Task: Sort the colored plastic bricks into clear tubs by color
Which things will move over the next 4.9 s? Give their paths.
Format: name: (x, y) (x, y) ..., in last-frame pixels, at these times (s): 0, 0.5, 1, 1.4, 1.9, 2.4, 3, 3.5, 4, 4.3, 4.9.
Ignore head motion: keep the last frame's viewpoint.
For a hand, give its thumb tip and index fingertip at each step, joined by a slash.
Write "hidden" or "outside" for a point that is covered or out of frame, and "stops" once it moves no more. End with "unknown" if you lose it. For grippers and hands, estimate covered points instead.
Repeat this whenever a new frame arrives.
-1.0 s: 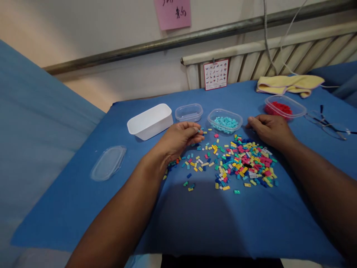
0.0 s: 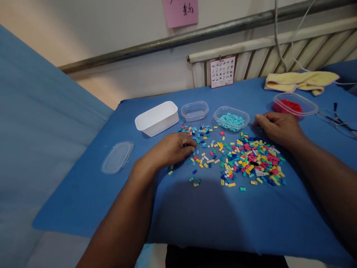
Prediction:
left hand: (192, 148)/(197, 151) (197, 157)/(199, 159) (194, 146)/(197, 144) (198, 144)/(198, 146) (200, 146)/(202, 146) (196, 146)/(199, 147) (222, 116)/(229, 114) unknown

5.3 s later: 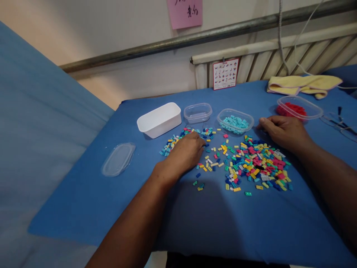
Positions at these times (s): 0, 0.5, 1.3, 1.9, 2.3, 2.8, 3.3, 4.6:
left hand: (203, 148)/(205, 149) (198, 148)/(202, 151) (214, 120)/(215, 121) (198, 134)/(204, 131) (205, 133)/(206, 134) (213, 121)/(216, 120) (201, 134)/(199, 137) (196, 148)/(199, 148)

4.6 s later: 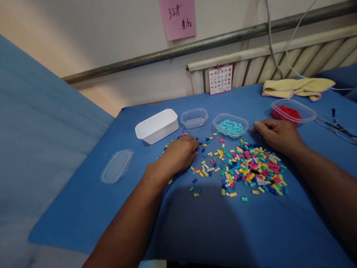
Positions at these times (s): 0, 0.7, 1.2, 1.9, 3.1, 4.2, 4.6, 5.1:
left hand: (193, 153)/(197, 153) (195, 152)/(202, 154) (218, 123)/(227, 122) (186, 143)/(188, 141) (202, 138)/(207, 137) (176, 166)/(182, 166) (185, 167)/(188, 169) (200, 171)/(201, 173)

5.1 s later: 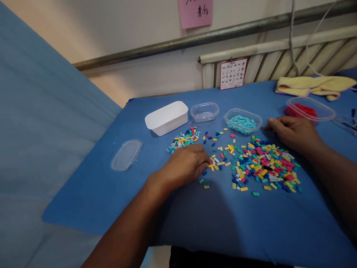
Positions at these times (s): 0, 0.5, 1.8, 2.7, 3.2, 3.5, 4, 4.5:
left hand: (209, 163)/(209, 165) (195, 160)/(201, 160) (190, 164)/(202, 162) (194, 164)/(200, 166) (196, 165)/(202, 166) (207, 168)/(211, 174) (210, 174)/(208, 184) (212, 172)/(208, 182)

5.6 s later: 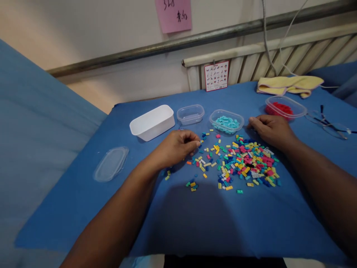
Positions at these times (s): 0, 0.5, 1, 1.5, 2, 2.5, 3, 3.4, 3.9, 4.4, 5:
small pile of mixed colored bricks: hidden hidden (176, 149) (184, 142) (166, 147) (175, 140) stops
left hand: (202, 143)/(201, 146) (218, 115)/(222, 110) (176, 144)/(179, 136) (194, 145)/(185, 130) (208, 149)/(196, 131) (243, 176)/(226, 147) (252, 179)/(242, 157) (192, 155)/(191, 157) (192, 158)/(189, 160) (187, 158)/(186, 161) (186, 159)/(189, 158)

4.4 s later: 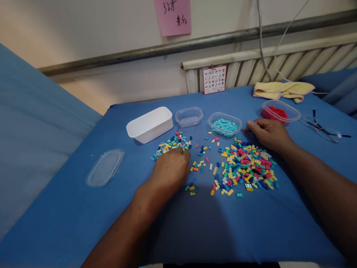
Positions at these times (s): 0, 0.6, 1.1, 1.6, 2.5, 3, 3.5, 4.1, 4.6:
left hand: (186, 161)/(185, 164) (185, 162)/(188, 161) (185, 156)/(189, 155) (187, 162)/(187, 164) (176, 142)/(179, 142) (173, 164)/(175, 164) (173, 159)/(178, 160) (180, 167)/(182, 167) (185, 161)/(186, 162)

